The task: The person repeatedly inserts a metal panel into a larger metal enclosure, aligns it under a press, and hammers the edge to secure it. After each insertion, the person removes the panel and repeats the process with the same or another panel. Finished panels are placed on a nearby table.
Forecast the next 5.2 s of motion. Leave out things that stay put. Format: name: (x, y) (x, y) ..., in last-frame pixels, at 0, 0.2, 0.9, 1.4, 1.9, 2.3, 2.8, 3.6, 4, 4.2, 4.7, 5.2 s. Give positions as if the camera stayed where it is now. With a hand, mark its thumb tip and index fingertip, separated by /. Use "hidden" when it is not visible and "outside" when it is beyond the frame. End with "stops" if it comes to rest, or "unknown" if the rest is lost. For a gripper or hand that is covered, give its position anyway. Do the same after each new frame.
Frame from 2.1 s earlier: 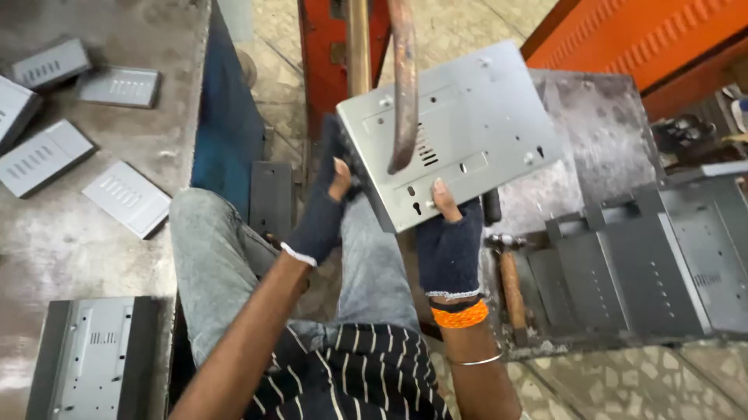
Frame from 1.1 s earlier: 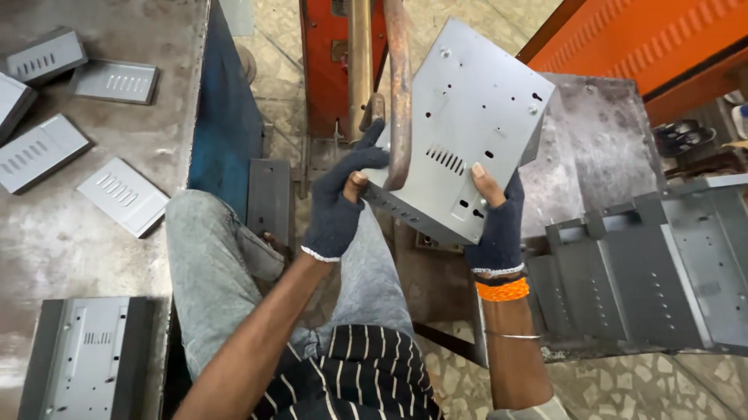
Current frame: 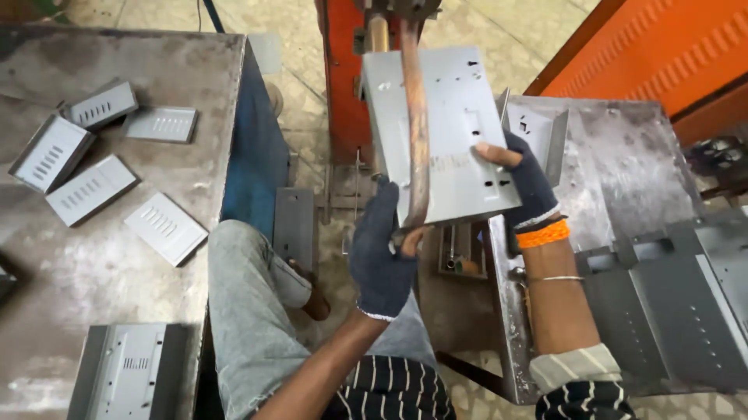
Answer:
grey sheet-metal enclosure: (442, 134) (436, 130) (414, 138) (446, 145) (445, 208) (499, 181) (493, 176) (479, 190) (427, 311) (469, 285) (477, 241) (485, 235)
wooden-handled ball-peen hammer: (556, 315) (556, 315) (556, 315) (556, 315) (556, 315) (556, 315) (556, 315) (556, 315) (556, 315) (556, 315) (552, 308) (481, 362)
left hand: (419, 223)/(394, 184) (391, 215)/(366, 176) (356, 223)/(340, 177) (386, 213)/(374, 171) (401, 197)/(384, 149) (406, 220)/(389, 147) (409, 225)/(395, 161) (351, 201)/(389, 169) (315, 291)/(359, 285) (391, 261)/(392, 290) (406, 241)/(407, 262) (411, 244)/(420, 257)
right hand: (481, 144)/(465, 133) (479, 144)/(465, 133) (456, 156)/(448, 130) (494, 165)/(479, 152) (440, 169)/(447, 189) (436, 183)/(450, 200) (433, 197)/(447, 209) (439, 204)/(452, 211) (507, 297)/(491, 297) (526, 282)/(527, 263) (536, 300)/(552, 288) (455, 336)/(469, 333)

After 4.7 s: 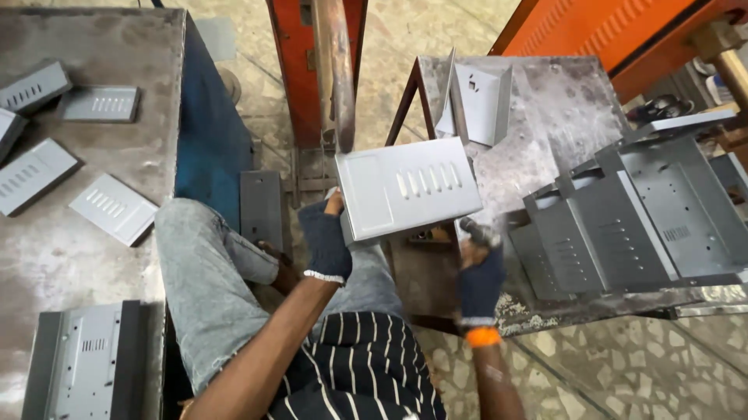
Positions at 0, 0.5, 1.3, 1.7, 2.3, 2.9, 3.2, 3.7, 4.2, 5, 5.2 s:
grey sheet-metal enclosure: (407, 189) (412, 182) (314, 213) (273, 209) (268, 205) (264, 120) (269, 105) (271, 106) (263, 108) (264, 110) (266, 96)
wooden-handled ball-peen hammer: (479, 245) (385, 274) (410, 242) (379, 254) (465, 213) (474, 247) stops
left hand: (338, 194)/(342, 215) (342, 194)/(353, 207) (318, 171)/(312, 198) (325, 172)/(316, 196) (311, 176)/(298, 190) (300, 100)/(282, 101) (311, 107)/(294, 110) (321, 103)/(300, 108) (320, 105)/(295, 119) (319, 125)/(304, 129) (319, 110)/(305, 116)
right hand: (467, 241)/(482, 229) (368, 260)/(380, 255) (395, 246)/(394, 235) (370, 261)/(378, 248) (461, 223)/(458, 205) (345, 140)/(360, 87) (345, 146)/(364, 86) (344, 151)/(367, 90) (339, 159)/(362, 97) (342, 169)/(358, 118) (348, 151)/(365, 95)

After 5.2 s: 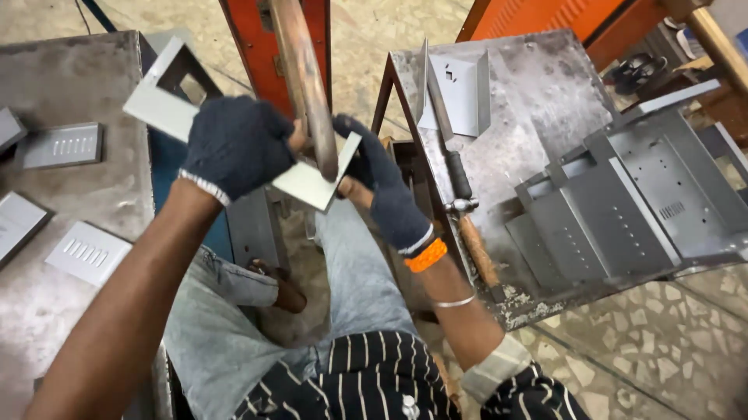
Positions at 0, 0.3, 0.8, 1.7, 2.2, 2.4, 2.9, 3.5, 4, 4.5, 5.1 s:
grey sheet-metal enclosure: (240, 140) (255, 137) (260, 136) (349, 260) (636, 176) outside (702, 206) stops
grey sheet-metal enclosure: (85, 413) (85, 413) (85, 413) (85, 413) hidden hidden hidden outside (57, 242) (84, 202) (405, 76)
small louvered metal panel: (88, 253) (88, 253) (88, 253) (88, 253) (88, 253) (88, 253) (88, 253) (88, 253) (88, 253) (98, 244) (90, 204)
left hand: (299, 138)/(285, 145) (306, 123)/(293, 121) (315, 133)/(294, 143) (313, 223)/(307, 253) (533, 327)/(550, 300) (520, 314)/(523, 305) (408, 265)/(427, 243) outside/(91, 416) outside (134, 242)/(51, 259) (43, 240)/(106, 168)
right hand: (337, 185)/(346, 119) (378, 139)/(355, 103) (383, 147)/(354, 127) (371, 254)/(377, 220) (734, 198)/(713, 219) (690, 183)/outside (534, 186)/(556, 171) (123, 371)/(112, 357) (125, 258)/(102, 231) (139, 225)/(131, 203) (416, 154)/(448, 100)

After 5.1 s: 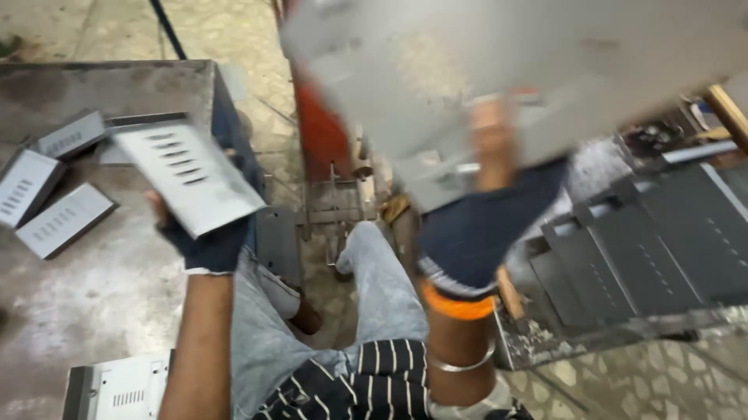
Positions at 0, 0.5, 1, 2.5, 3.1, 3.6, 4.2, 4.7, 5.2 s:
grey sheet-metal enclosure: hidden (504, 172) (472, 158) (437, 142) (428, 127) (438, 128) (450, 140) (442, 133) (445, 123)
small louvered metal panel: (189, 175) (296, 195) (314, 203) (352, 169) (351, 156) (358, 167) (406, 220) (412, 219) (419, 214)
left hand: (148, 199)/(200, 149) (290, 190)/(323, 189) (300, 213)/(333, 203) (385, 230)/(329, 141) (383, 216)/(331, 133) (390, 227)/(335, 138) (360, 181)/(372, 164) (356, 185)/(372, 174) (363, 189)/(376, 184)
right hand: (495, 140)/(524, 101) (463, 183)/(454, 161) (429, 197)/(425, 183) (415, 185)/(404, 187) (404, 188)/(405, 167) (424, 183)/(426, 158) (466, 170)/(449, 152) (465, 167)/(452, 150) (471, 159)/(454, 141)

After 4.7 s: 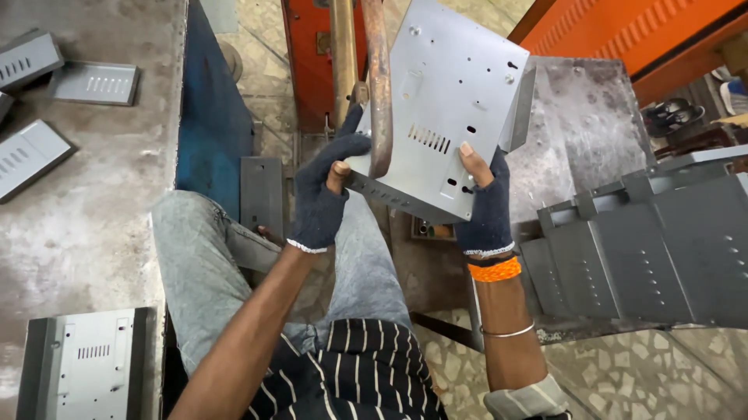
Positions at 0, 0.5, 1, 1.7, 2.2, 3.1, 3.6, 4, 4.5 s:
grey sheet-metal enclosure: (438, 117) (442, 108) (419, 93) (394, 106) (383, 91) (413, 202) (458, 152) (466, 161) (453, 130)
small louvered metal panel: (403, 201) (412, 195) (434, 186) (388, 203) (369, 190) (363, 171) (363, 164) (369, 178) (359, 154)
left hand: (343, 159)/(362, 148) (351, 164)/(367, 158) (387, 192)/(372, 145) (338, 199)/(320, 156) (313, 188)/(301, 150) (372, 171)/(353, 131) (375, 187)/(354, 111) (379, 208)/(365, 131) (339, 143)/(354, 101)
right hand: (467, 150)/(456, 127) (475, 142)/(459, 117) (467, 110)/(447, 99) (443, 134)/(430, 115) (440, 115)/(416, 104) (411, 158)/(416, 174) (406, 147)/(420, 166) (414, 162)/(430, 184) (405, 135)/(418, 147)

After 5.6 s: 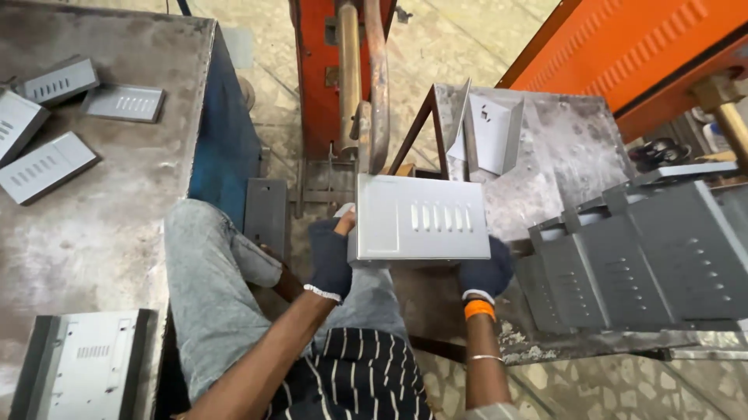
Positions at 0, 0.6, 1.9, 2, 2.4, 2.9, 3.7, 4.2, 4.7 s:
grey sheet-metal enclosure: (418, 233) (421, 209) (291, 150) (293, 137) (289, 123) (296, 126) (303, 122) (315, 131) (340, 208)
small louvered metal panel: (421, 218) (423, 187) (391, 166) (393, 151) (390, 144) (394, 135) (401, 133) (397, 153) (438, 203)
wooden-handled ball-peen hammer: hidden (435, 321) (499, 268) stops
left hand: (353, 212)/(344, 240) (356, 201)/(365, 216) (340, 137)/(323, 147) (338, 126)/(319, 137) (338, 122)/(323, 130) (341, 126)/(330, 129) (349, 117)/(337, 122) (349, 126)/(337, 128) (401, 192)/(383, 213)
right hand: (469, 243)/(476, 241) (419, 314)/(444, 304) (408, 188)/(426, 150) (390, 180)/(406, 133) (372, 168)/(398, 115) (374, 167)/(393, 114) (404, 144)/(405, 114) (424, 149)/(393, 140) (454, 162)/(424, 186)

